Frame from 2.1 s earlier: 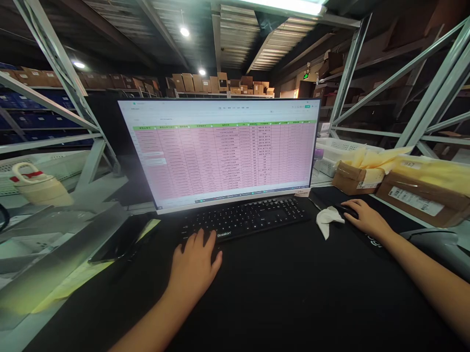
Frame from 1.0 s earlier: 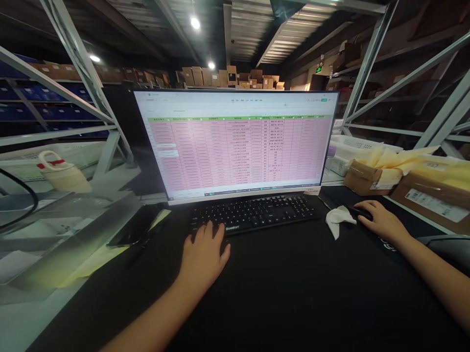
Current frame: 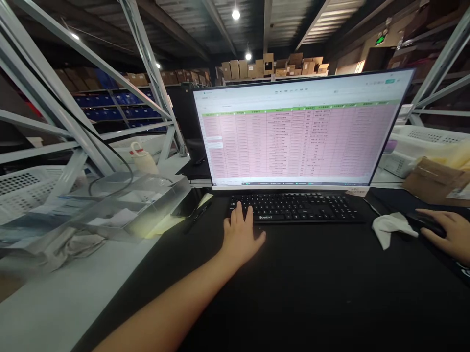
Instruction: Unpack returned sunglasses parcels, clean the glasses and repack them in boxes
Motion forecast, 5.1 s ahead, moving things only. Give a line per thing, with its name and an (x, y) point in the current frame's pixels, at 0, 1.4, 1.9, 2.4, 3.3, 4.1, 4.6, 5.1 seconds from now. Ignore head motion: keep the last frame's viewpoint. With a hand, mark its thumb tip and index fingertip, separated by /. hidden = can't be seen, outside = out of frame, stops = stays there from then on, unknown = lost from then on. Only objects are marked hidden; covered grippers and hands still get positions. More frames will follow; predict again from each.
right hand: (422, 227)/(417, 211) (422, 229)/(417, 217) (432, 231)/(423, 218) unknown

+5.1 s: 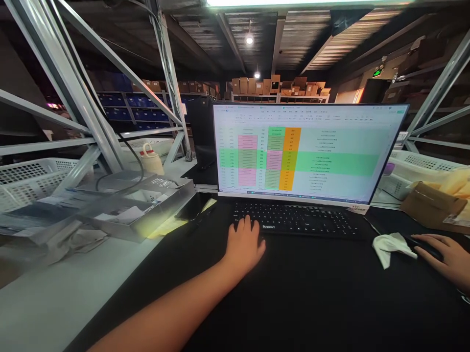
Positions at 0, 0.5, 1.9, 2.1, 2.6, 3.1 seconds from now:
left hand: (262, 239)/(257, 222) (261, 239)/(256, 220) (263, 239)/(261, 221) (263, 239)/(261, 222) (263, 239)/(261, 222) (292, 248)/(287, 228)

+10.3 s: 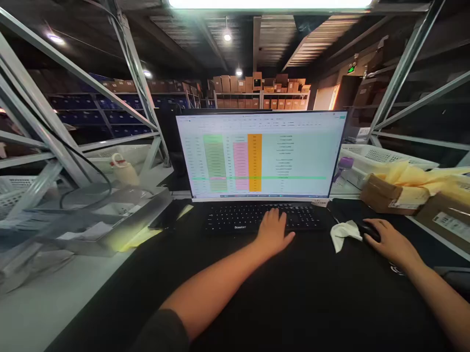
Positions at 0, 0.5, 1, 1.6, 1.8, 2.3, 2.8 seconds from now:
left hand: (295, 234)/(285, 215) (292, 230)/(280, 212) stops

